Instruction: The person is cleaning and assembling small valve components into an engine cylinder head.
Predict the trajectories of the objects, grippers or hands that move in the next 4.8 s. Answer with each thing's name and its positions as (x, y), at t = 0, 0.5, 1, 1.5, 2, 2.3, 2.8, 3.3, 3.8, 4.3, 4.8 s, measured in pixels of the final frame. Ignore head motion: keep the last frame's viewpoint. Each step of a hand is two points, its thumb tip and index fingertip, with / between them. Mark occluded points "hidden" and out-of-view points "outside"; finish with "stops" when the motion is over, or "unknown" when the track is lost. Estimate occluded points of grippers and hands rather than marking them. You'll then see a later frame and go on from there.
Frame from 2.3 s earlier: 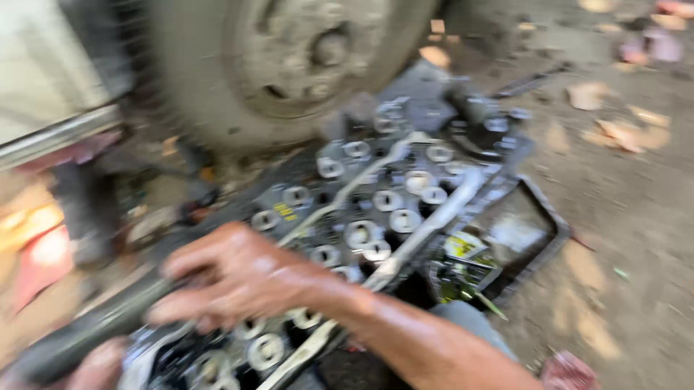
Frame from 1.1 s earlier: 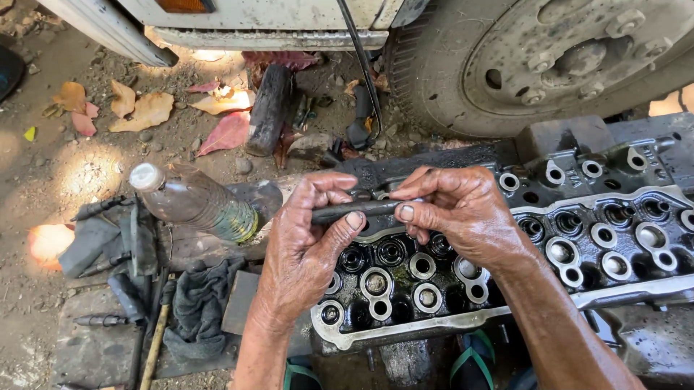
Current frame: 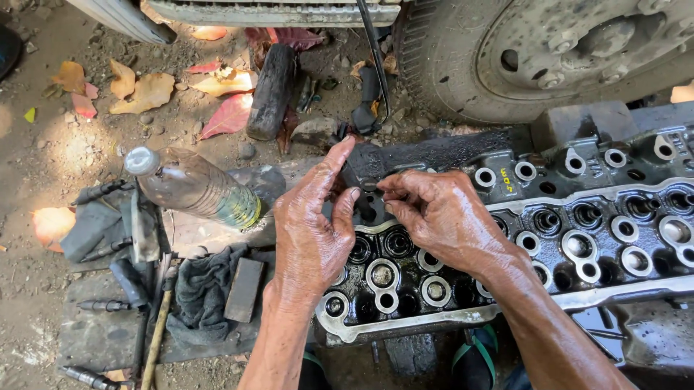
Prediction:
rolled dark sandpaper: (380, 195) (396, 191) (403, 186) (424, 184) (419, 182) (420, 182) (397, 192) (362, 204) stops
left hand: (345, 203)/(350, 144) (363, 218)/(387, 178) (369, 221)/(370, 196) (369, 206)/(378, 195) (362, 204)/(375, 191) (366, 206)/(373, 194) (354, 218)/(376, 188) (353, 216)/(365, 194) (350, 209)/(356, 195) (357, 209)/(359, 183) (353, 204)/(356, 183)
right hand: (396, 209)/(384, 193) (403, 204)/(385, 187) (404, 195)/(396, 171) (414, 195)/(406, 176) (411, 194)/(403, 176) (412, 194)/(404, 177) (397, 215)/(379, 187) (374, 211)/(371, 203) (374, 207)/(370, 201) (370, 199)/(367, 192) (371, 198)/(365, 192)

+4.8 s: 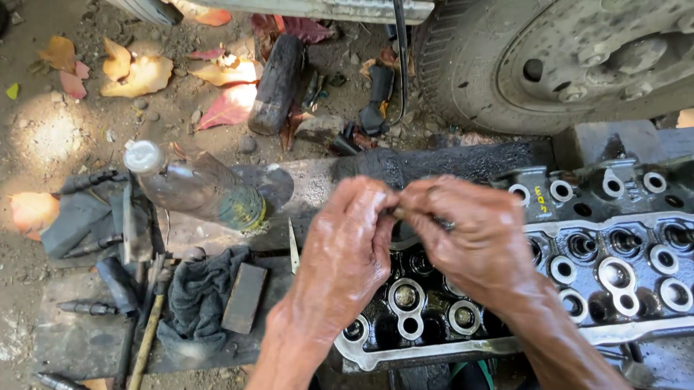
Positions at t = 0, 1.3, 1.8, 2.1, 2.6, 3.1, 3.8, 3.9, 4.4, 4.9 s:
rolled dark sandpaper: (395, 211) (389, 209) (396, 202) (387, 215) (397, 206) (405, 203) (398, 217) (399, 209) (406, 211) (410, 206)
left hand: (382, 214)/(393, 192) (376, 216)/(387, 195) (379, 220)/(389, 202) (379, 222)/(386, 204) (381, 223)/(390, 209) (389, 220)/(396, 208) (339, 233)/(341, 202) (343, 237)/(341, 209) (350, 251)/(360, 190) (347, 235)/(365, 192)
right hand: (404, 208)/(399, 202) (399, 212)/(392, 201) (401, 213)/(397, 209) (400, 214)/(397, 205) (404, 216)/(400, 211) (409, 215)/(402, 209) (384, 228)/(396, 205) (389, 222)/(398, 198) (397, 222)/(395, 201) (400, 214)/(400, 198)

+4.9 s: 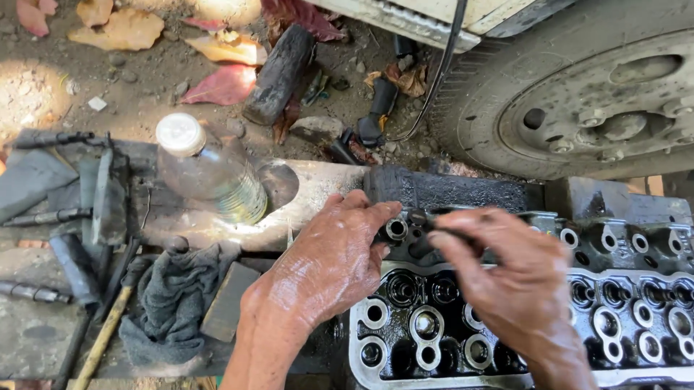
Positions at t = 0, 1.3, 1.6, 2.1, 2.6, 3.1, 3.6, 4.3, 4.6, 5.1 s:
rolled dark sandpaper: (447, 234) (454, 233) (440, 238) (463, 230) (444, 237) (439, 240) (434, 238) (439, 237) (432, 232) (440, 229)
left hand: (369, 252)/(393, 211) (382, 238)/(393, 209) (381, 239)/(395, 214) (382, 238)/(389, 222) (380, 237)/(393, 210) (384, 234)/(394, 205) (388, 227)/(393, 213) (380, 237)/(394, 213) stops
right hand: (434, 241)/(437, 225) (435, 241)/(433, 227) (425, 248)/(423, 232) (445, 235)/(447, 223) (427, 242)/(425, 231) (428, 243)/(425, 232) (434, 241)/(429, 223) (428, 241)/(426, 232) (419, 241)/(431, 228) (433, 242)/(428, 215)

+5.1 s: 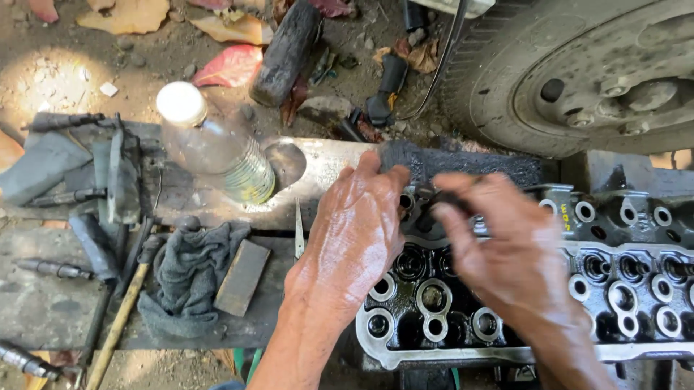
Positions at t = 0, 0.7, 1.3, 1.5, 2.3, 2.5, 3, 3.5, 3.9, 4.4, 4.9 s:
rolled dark sandpaper: (445, 203) (442, 210) (440, 212) (443, 210) (447, 219) (445, 217) (437, 217) (443, 213) (441, 218) (442, 218) (465, 208)
clear plastic bottle with white cap: (217, 146) (217, 146) (217, 146) (217, 146) (226, 142) (244, 141) (252, 272) (230, 282) (241, 278) (245, 268) (266, 160)
left hand: (382, 211)/(397, 190) (382, 212)/(396, 193) (380, 213)/(397, 191) (393, 224)/(411, 181) (276, 171)/(208, 130) (282, 183)/(237, 115) (250, 298)/(303, 200) (297, 296)/(307, 212) (304, 292)/(313, 218) (288, 279)/(315, 211) (276, 211)/(236, 143)
right hand: (437, 216)/(432, 189) (442, 214)/(438, 205) (439, 215)/(437, 208) (458, 204)/(459, 187) (431, 218)/(432, 208) (435, 219)/(437, 210) (437, 233)/(426, 205) (440, 222)/(432, 194) (439, 218)/(427, 194) (437, 217)/(426, 196) (479, 213)/(481, 174)

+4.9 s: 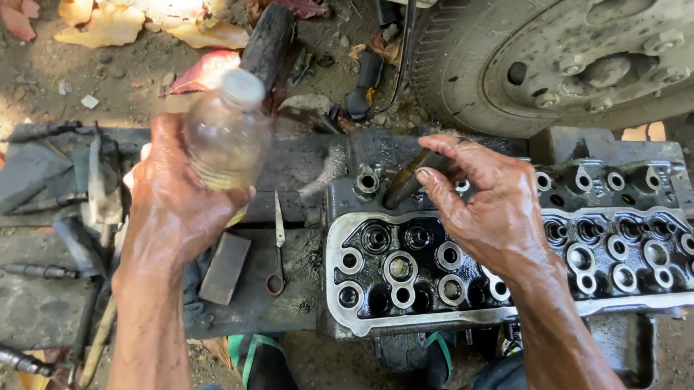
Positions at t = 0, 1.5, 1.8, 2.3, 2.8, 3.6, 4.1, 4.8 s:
rolled dark sandpaper: (412, 177) (429, 173) (426, 171) (426, 178) (432, 170) (461, 191) (439, 192) (421, 188)
clear plastic bottle with white cap: (226, 146) (182, 178) stops
left hand: (241, 195)/(198, 133) (404, 203)/(413, 187) (393, 196)/(402, 181) (401, 214)/(417, 176) (398, 209)/(396, 191) (410, 225)/(411, 200) (410, 220)/(417, 199) (389, 215)/(407, 193)
right hand: (425, 180)/(423, 144) (420, 199)/(423, 179) (427, 203)/(421, 177) (428, 198)/(427, 176) (448, 197)/(446, 155) (463, 193)/(462, 168) (448, 198)/(460, 187) (432, 198)/(443, 186)

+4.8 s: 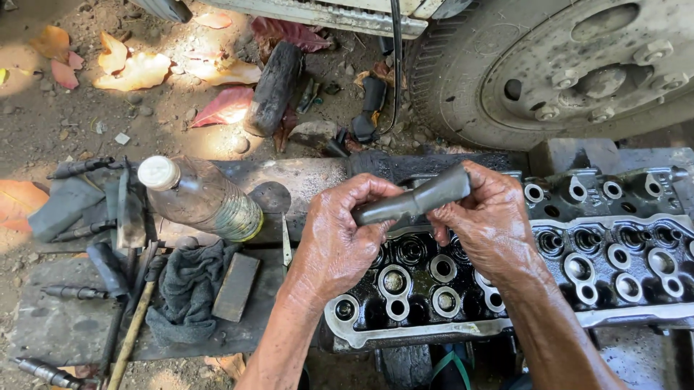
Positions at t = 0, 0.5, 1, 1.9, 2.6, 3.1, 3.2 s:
rolled dark sandpaper: (414, 199) (418, 196) (423, 190) (400, 189) (383, 196) (395, 194) (392, 197)
left hand: (385, 225)/(401, 205) (400, 220)/(410, 199) (401, 224)/(412, 200) (377, 218)/(390, 214) (344, 217)/(359, 185) (375, 223)/(391, 196) (375, 222)/(388, 204)
right hand: (426, 209)/(436, 198) (429, 196)/(437, 194) (419, 204)/(429, 183) (390, 202)/(397, 188) (373, 208)/(405, 214) (390, 206)/(405, 214) (390, 212)/(401, 217)

